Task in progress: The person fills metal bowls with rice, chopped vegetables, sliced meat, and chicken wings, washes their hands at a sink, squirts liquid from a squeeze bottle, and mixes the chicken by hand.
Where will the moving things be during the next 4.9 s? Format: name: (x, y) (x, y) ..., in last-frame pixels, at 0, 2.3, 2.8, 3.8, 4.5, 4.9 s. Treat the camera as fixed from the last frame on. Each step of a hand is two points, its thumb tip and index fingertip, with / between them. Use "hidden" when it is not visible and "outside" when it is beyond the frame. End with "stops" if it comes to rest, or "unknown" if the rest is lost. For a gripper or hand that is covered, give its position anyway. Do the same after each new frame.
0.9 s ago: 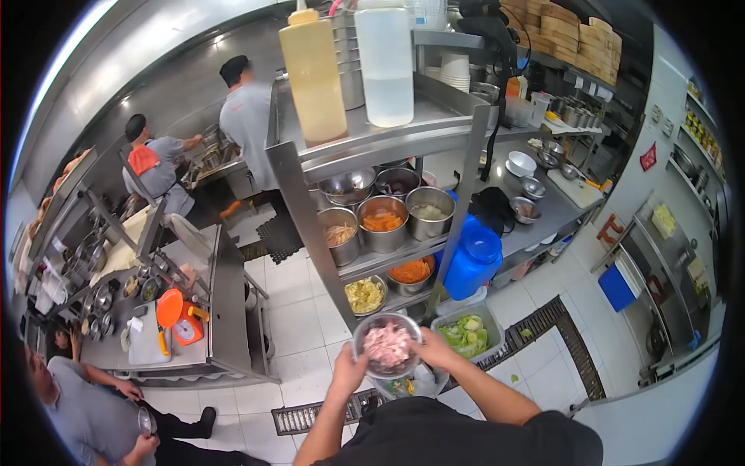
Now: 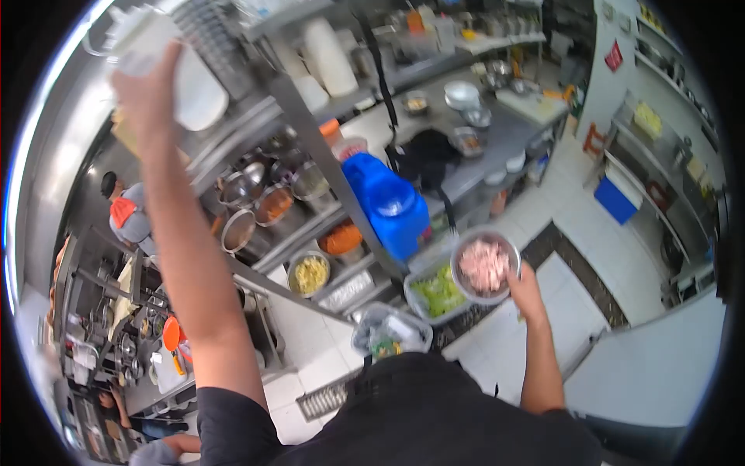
metal bowl of raw chicken: (485, 267) hidden (334, 340) (343, 335) (291, 387) (231, 435)

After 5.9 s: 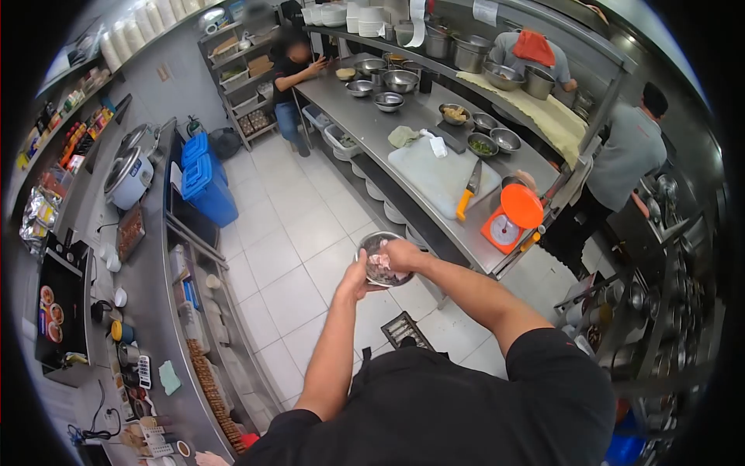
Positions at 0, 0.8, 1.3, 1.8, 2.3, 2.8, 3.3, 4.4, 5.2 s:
metal bowl of raw chicken: (385, 259) (356, 169) (371, 128) (393, 118) (408, 117) (403, 105) (403, 100) (435, 102) (427, 100)
left hand: (362, 249)/(377, 255) (338, 156)/(351, 165) (350, 115)/(362, 123) (380, 104)/(390, 114) (399, 102)/(406, 113) (394, 90)/(400, 102) (394, 83)/(400, 95) (429, 94)/(435, 98) (482, 124)/(485, 123)
right hand: (382, 264)/(379, 254) (352, 166)/(347, 163) (357, 131)/(359, 122) (391, 115)/(387, 103) (403, 114)/(404, 108) (389, 102)/(391, 96) (404, 86)/(406, 83) (408, 199)/(413, 208) (366, 320)/(364, 322)

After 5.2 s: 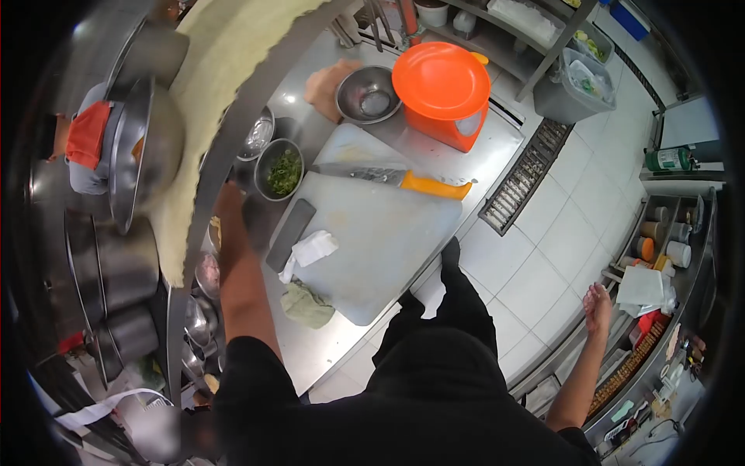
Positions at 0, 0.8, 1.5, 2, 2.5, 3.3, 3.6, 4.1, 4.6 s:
small empty metal bowl: (369, 94) (361, 97) hidden hidden hidden (249, 335) (226, 357) (233, 358) (224, 364)
wide empty metal bowl: (255, 133) (255, 133) hidden hidden hidden (255, 332) (247, 347) stops
left hand: (231, 180)/(227, 175) (366, 127)/(362, 122) (265, 127)/(256, 126) (267, 133)/(259, 131) (255, 138)/(248, 136) (270, 335)/(266, 335) (252, 358)/(249, 360) (256, 353)/(251, 351) (239, 357)/(237, 357)
right hand: (598, 284)/(595, 283) (582, 261)/(578, 261) (584, 246)/(580, 244) (586, 244)/(583, 243) (589, 247)/(587, 245) (554, 247)/(553, 236) (550, 281)/(551, 267) (542, 306)/(545, 292) (543, 303)/(545, 289)

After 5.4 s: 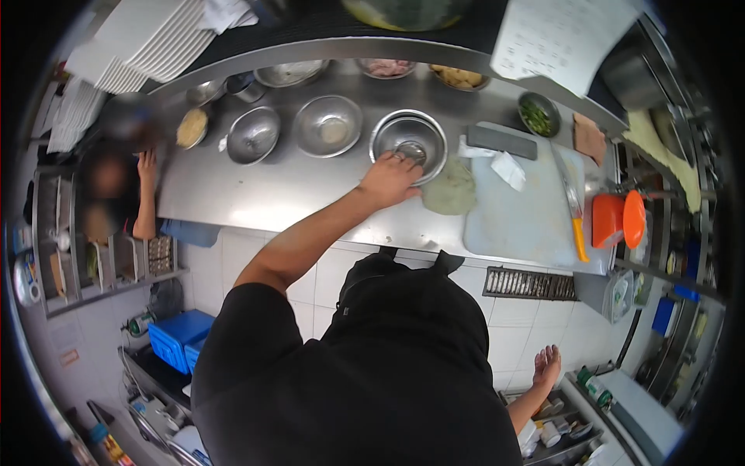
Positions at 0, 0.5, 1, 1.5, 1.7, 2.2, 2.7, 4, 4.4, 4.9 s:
small empty metal bowl: (409, 146) (331, 112) (299, 128) (246, 119) (232, 116) (252, 141) stops
wide empty metal bowl: (409, 150) (325, 118) (291, 133) (237, 126) (226, 122) (262, 147) hidden hidden hidden hidden
wide empty metal bowl: (327, 126) (327, 126) (288, 137) (235, 130) (224, 125) (264, 150) hidden hidden hidden hidden
white plate: hidden hidden hidden hidden hidden hidden hidden (511, 243) (523, 339) (632, 179)
left hand: (418, 184)/(413, 176) (347, 149)/(347, 139) (313, 159)/(311, 147) (264, 139)/(257, 134) (255, 135)/(248, 126) (302, 134)/(285, 124) (450, 201)/(459, 183) (488, 235)/(488, 237) (494, 320)/(489, 325) (585, 161)/(583, 169)
right hand: (557, 348)/(554, 344) (560, 337)/(557, 333) (564, 332)/(562, 328) (553, 338)/(550, 334) (551, 345)/(548, 340) (536, 363)/(533, 360) (523, 379)/(519, 376) (462, 392)/(458, 393) (472, 407)/(470, 406) (500, 410)/(497, 411)

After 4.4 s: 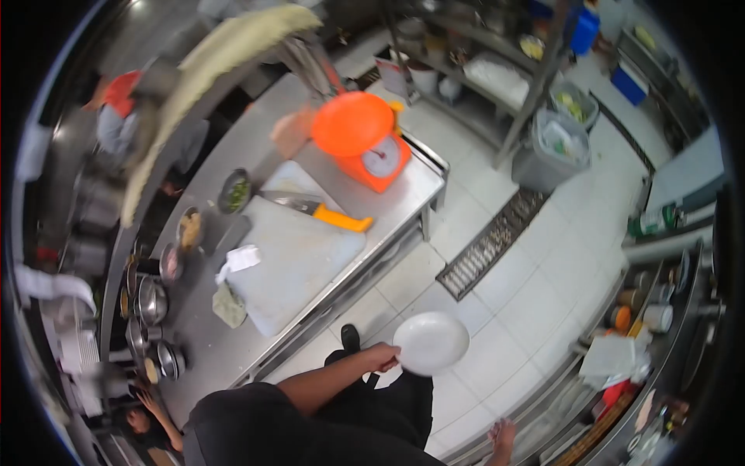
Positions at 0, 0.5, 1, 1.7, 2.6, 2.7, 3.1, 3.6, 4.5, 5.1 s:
white plate: (431, 343) (252, 140) hidden hidden (258, 107) (258, 107) (258, 107) (258, 107) hidden hidden
left hand: (399, 348)/(395, 357) (258, 178)/(261, 186) (260, 130)/(269, 129) (219, 153)/(229, 156) (272, 166)/(271, 170) (285, 174)/(281, 177) (276, 147)/(270, 152) (397, 92)/(387, 93) (650, 114)/(643, 108) (642, 90)/(636, 88)
right hand: (503, 417)/(501, 418) (528, 402)/(527, 405) (517, 417)/(515, 419) (517, 395)/(517, 399) (589, 228)/(585, 234) (591, 212)/(587, 218) (596, 187)/(591, 192) (605, 182)/(598, 185) (673, 194)/(670, 192) (691, 139)/(689, 139)

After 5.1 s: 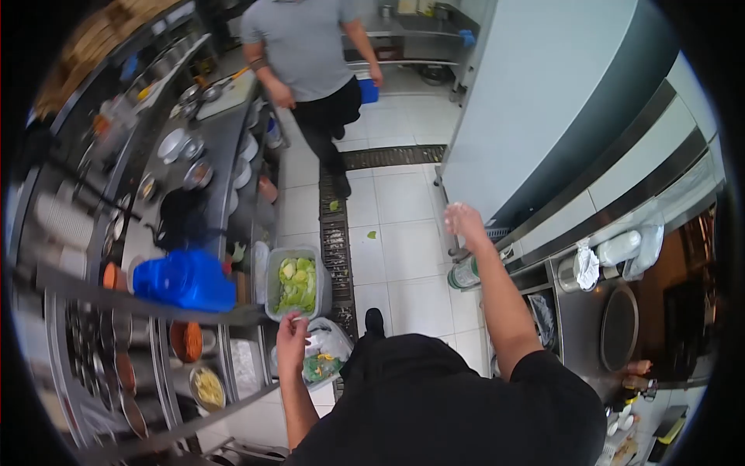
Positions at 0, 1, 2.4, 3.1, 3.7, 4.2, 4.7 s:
left hand: (306, 320)/(301, 313) (353, 192)/(355, 187) (380, 37)/(377, 38) (411, 7)/(410, 9) (411, 15)/(413, 18) stops
right hand: (451, 207)/(448, 209) (442, 41)/(441, 43) (443, 18)/(442, 19) (420, 17)/(422, 13) (413, 12)/(411, 16) stops

